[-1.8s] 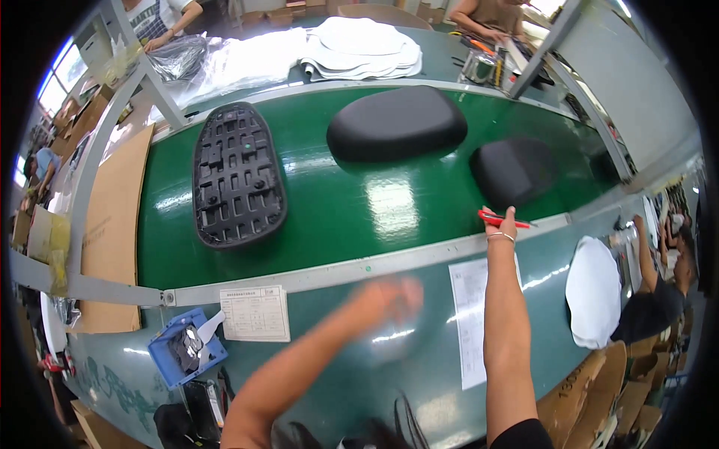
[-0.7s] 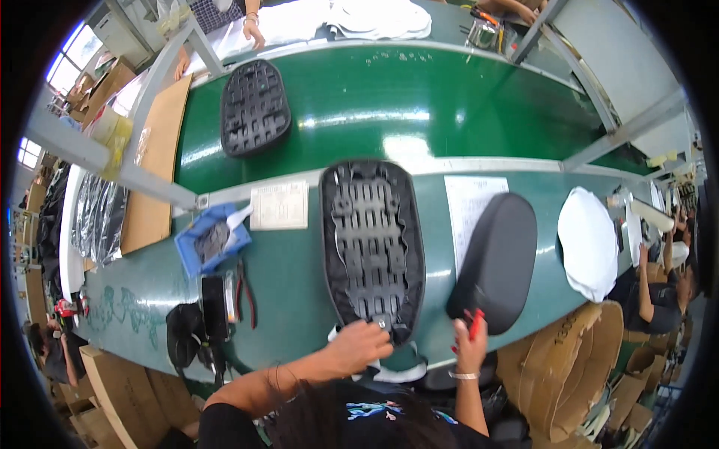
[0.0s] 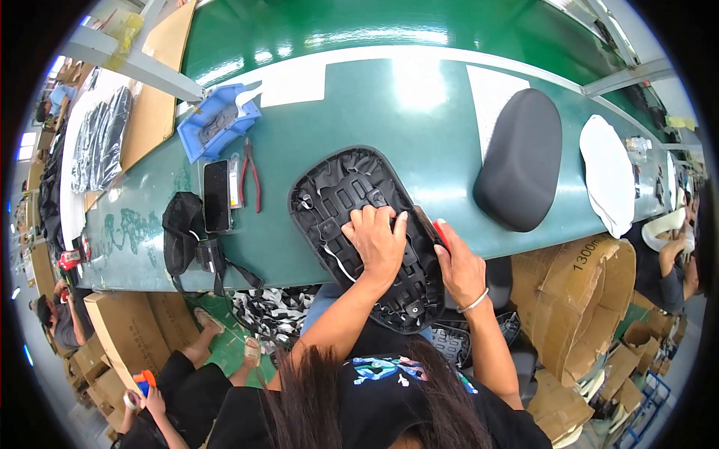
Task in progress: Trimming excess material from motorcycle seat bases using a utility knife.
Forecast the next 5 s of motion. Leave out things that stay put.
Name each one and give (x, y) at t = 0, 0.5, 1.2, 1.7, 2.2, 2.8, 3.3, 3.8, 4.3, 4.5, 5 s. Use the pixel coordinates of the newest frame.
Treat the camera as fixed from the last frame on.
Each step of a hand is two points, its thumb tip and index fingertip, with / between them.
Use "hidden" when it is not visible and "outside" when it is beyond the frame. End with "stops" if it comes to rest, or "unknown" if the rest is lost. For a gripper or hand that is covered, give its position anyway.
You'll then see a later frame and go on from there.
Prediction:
red utility knife: (436, 231) (437, 249) (450, 310) (457, 303) (465, 251) (472, 199) (442, 190) (434, 245) (453, 217) (413, 173) (437, 256)
black motorcycle seat: (366, 236) (368, 237) (403, 246) (384, 229) (383, 196) (384, 181) (378, 126) (379, 74) (378, 192) (368, 219) (365, 237)
black and white vinyl strip: hidden hidden (396, 279) (376, 220) (356, 178) (433, 134) (408, 116) (391, 124) (361, 226) (362, 257) hidden
left hand: (406, 218)/(393, 217) (402, 210)/(397, 215) (383, 214)/(380, 236) (437, 285)/(429, 274) (455, 205)/(444, 200) (428, 116)/(429, 119) (404, 49)/(399, 70) (375, 86)/(366, 75) (344, 179)/(336, 168) (317, 234)/(289, 219) (410, 264)/(391, 265)
right hand: (438, 249)/(443, 222) (446, 275)/(443, 247) (446, 331)/(453, 308) (452, 319)/(465, 298) (461, 271)/(473, 247) (471, 215)/(478, 190) (441, 205)/(447, 181) (428, 265)/(446, 234) (426, 226)/(463, 205) (400, 200)/(417, 160) (451, 278)/(443, 253)

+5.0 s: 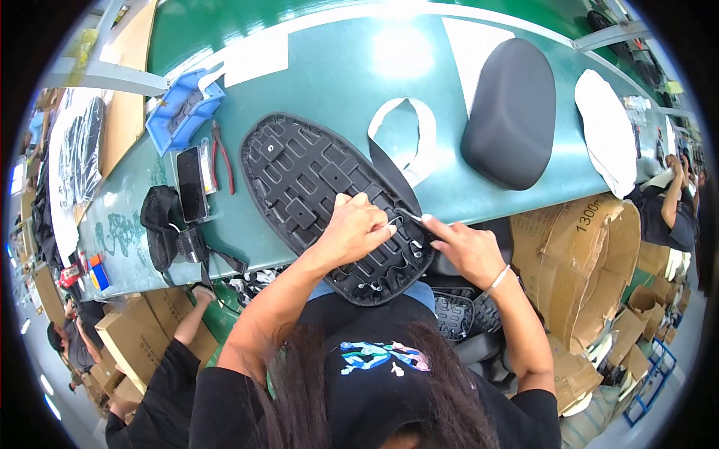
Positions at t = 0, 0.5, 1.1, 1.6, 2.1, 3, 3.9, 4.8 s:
red utility knife: (421, 222) (440, 230) (447, 197) (442, 224) (432, 116) (453, 202) (521, 195) (434, 232)
black motorcycle seat: (335, 208) (337, 194) (336, 168) (333, 153) (344, 160) (349, 147) outside outside
black motorcycle seat with green sticker: (510, 114) (510, 114) (510, 114) (510, 114) (510, 114) (510, 114) (503, 110) (361, 212)
looped black and white vinyl strip: (402, 140) (402, 140) (402, 140) (402, 140) (402, 140) (402, 140) (405, 117) hidden
black and white vinyl strip: hidden hidden (353, 201) (387, 147) (348, 128) (330, 182) (372, 151) hidden
left hand: (392, 233)/(372, 236) (415, 211)/(402, 205) (424, 142)/(415, 144) (396, 113)/(387, 130) (330, 82)/(330, 88) (254, 131)/(246, 117) (405, 182)/(405, 167) (335, 193)/(319, 180)
right hand: (439, 244)/(428, 218) (449, 261)/(449, 231) (448, 222)/(457, 193) (439, 247)/(454, 216) (448, 131)/(432, 107) (422, 215)/(438, 207) (534, 181)/(529, 177) (427, 241)/(437, 223)

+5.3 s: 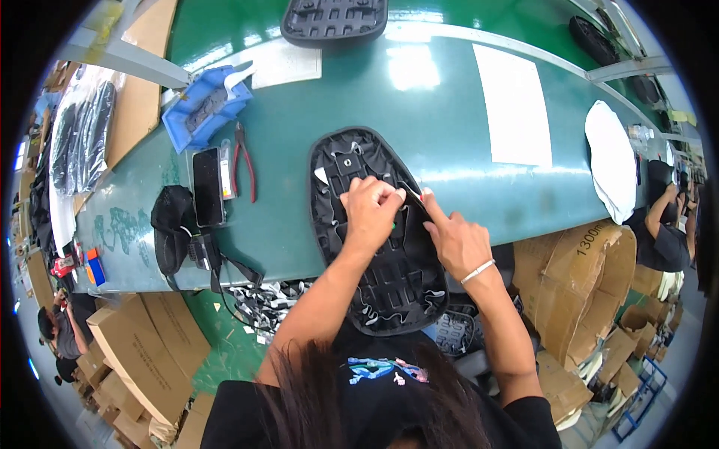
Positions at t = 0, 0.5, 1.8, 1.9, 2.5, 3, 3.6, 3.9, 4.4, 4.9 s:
red utility knife: (420, 200) (445, 274) (462, 263) (468, 239) (460, 252) (466, 208) (461, 156) (447, 147) (426, 249) (436, 237)
black motorcycle seat with green sticker: (376, 231) (373, 231) (381, 193) (378, 184) (371, 154) (367, 149) (382, 189) (371, 188) (372, 174) (368, 196)
black and white vinyl strip: hidden (405, 229) (408, 150) (391, 133) (398, 116) (394, 107) (326, 143) (347, 143) (271, 102) (359, 206)
left hand: (399, 195)/(391, 203) (388, 166)/(391, 179) (443, 182)/(429, 191) (448, 181)/(440, 178) (460, 168)/(442, 162) (448, 135)/(436, 140) (357, 111)/(355, 123) (411, 136)/(401, 135) (156, 73)/(189, 74) (322, 192)/(316, 188)
right hand: (433, 229)/(431, 196) (450, 290)/(453, 260) (456, 284)/(472, 255) (467, 261)/(479, 232) (455, 267)/(468, 243) (461, 226)/(474, 199) (472, 171)/(462, 144) (468, 171)/(452, 143) (421, 269)/(446, 238) (416, 244)/(434, 226)

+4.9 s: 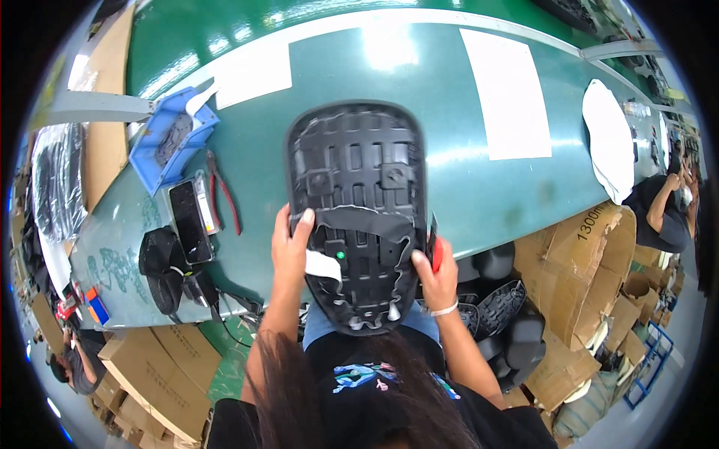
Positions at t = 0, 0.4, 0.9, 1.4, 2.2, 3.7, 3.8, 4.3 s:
red utility knife: (435, 248) (444, 230) (427, 226) (402, 247) (455, 309) (468, 188) (468, 180) (432, 243)
black motorcycle seat with green sticker: (357, 217) (364, 217) (346, 230) (336, 250) (332, 240) (359, 227) (361, 226) (360, 219)
black and white vinyl strip: (348, 224) (378, 241) (329, 276) (373, 262) (317, 293) (369, 137) (366, 135) (206, 180)
left hand: (307, 217)/(299, 208) (372, 248)/(330, 237) (399, 254)/(383, 263) (373, 261)/(357, 273) (417, 300)/(417, 275) (329, 107)/(341, 117) (325, 107)/(340, 118) (67, 163)/(88, 153)
right hand: (413, 258)/(431, 236) (437, 243)/(445, 213) (414, 250)/(416, 215) (424, 262)/(408, 236) (449, 321)/(462, 296) (469, 215)/(469, 185) (475, 196)/(471, 168) (425, 267)/(438, 230)

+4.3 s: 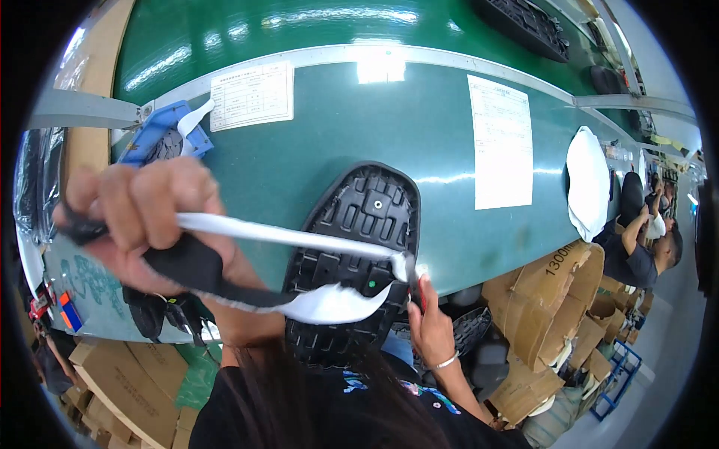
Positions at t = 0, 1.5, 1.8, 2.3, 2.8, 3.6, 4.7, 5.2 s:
red utility knife: (417, 290) (472, 27) (478, 229) (431, 309) (414, 283) (415, 291) (425, 347) (427, 336)
black motorcycle seat with green sticker: (353, 264) outside outside outside hidden hidden hidden hidden
black motorcycle seat with green sticker: (522, 26) outside (476, 68) (388, 345) (370, 378) (378, 376) (347, 277) (418, 353)
black and white vinyl strip: hidden hidden hidden hidden hidden hidden (295, 389) (354, 333)
left hand: (67, 226)/(95, 221) (352, 123)/(346, 115) (346, 107)/(326, 91) (306, 279)/(289, 268) (381, 274)/(375, 279) (379, 295)/(373, 299) (188, 434)/(176, 423) (417, 329)/(416, 317)
right hand: (410, 311)/(423, 278) (464, 16)/(474, 19) (457, 231)/(460, 221) (418, 317)/(427, 296) (421, 297)/(423, 270) (425, 314)/(420, 290) (419, 361)/(433, 342) (425, 349)/(435, 328)

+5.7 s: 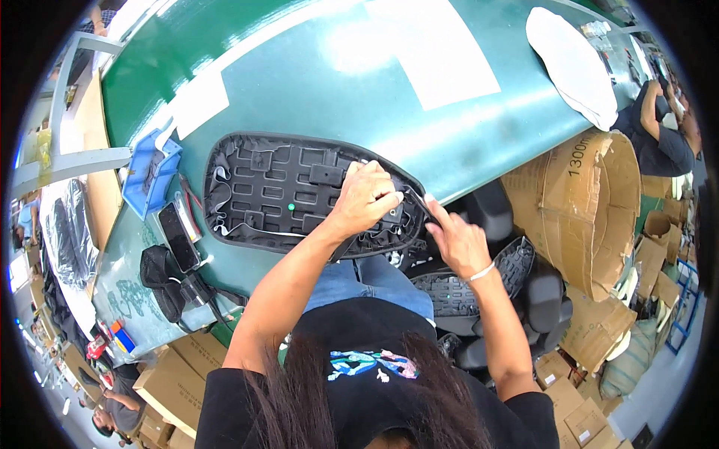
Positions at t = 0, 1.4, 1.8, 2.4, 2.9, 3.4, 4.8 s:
red utility knife: (422, 205) (415, 254) (424, 154) (380, 157) (381, 194) (405, 229) (416, 247)
black motorcycle seat with green sticker: (315, 194) (319, 193) (313, 163) (266, 148) (263, 145) (300, 192) (303, 229)
black and white vinyl strip: (343, 247) (403, 209) (385, 117) (286, 83) (298, 95) (261, 178) (338, 295)
left hand: (399, 200)/(382, 204) (399, 195)/(399, 195) (376, 101)/(372, 100) (255, 52)/(261, 54) (302, 74)/(286, 84) (213, 152)/(208, 143) (398, 234)/(379, 235)
right hand: (432, 230)/(431, 200) (409, 271)/(428, 241) (431, 171)/(433, 148) (383, 185)/(385, 147) (382, 218)/(390, 176) (380, 248)/(408, 215) (423, 265)/(420, 234)

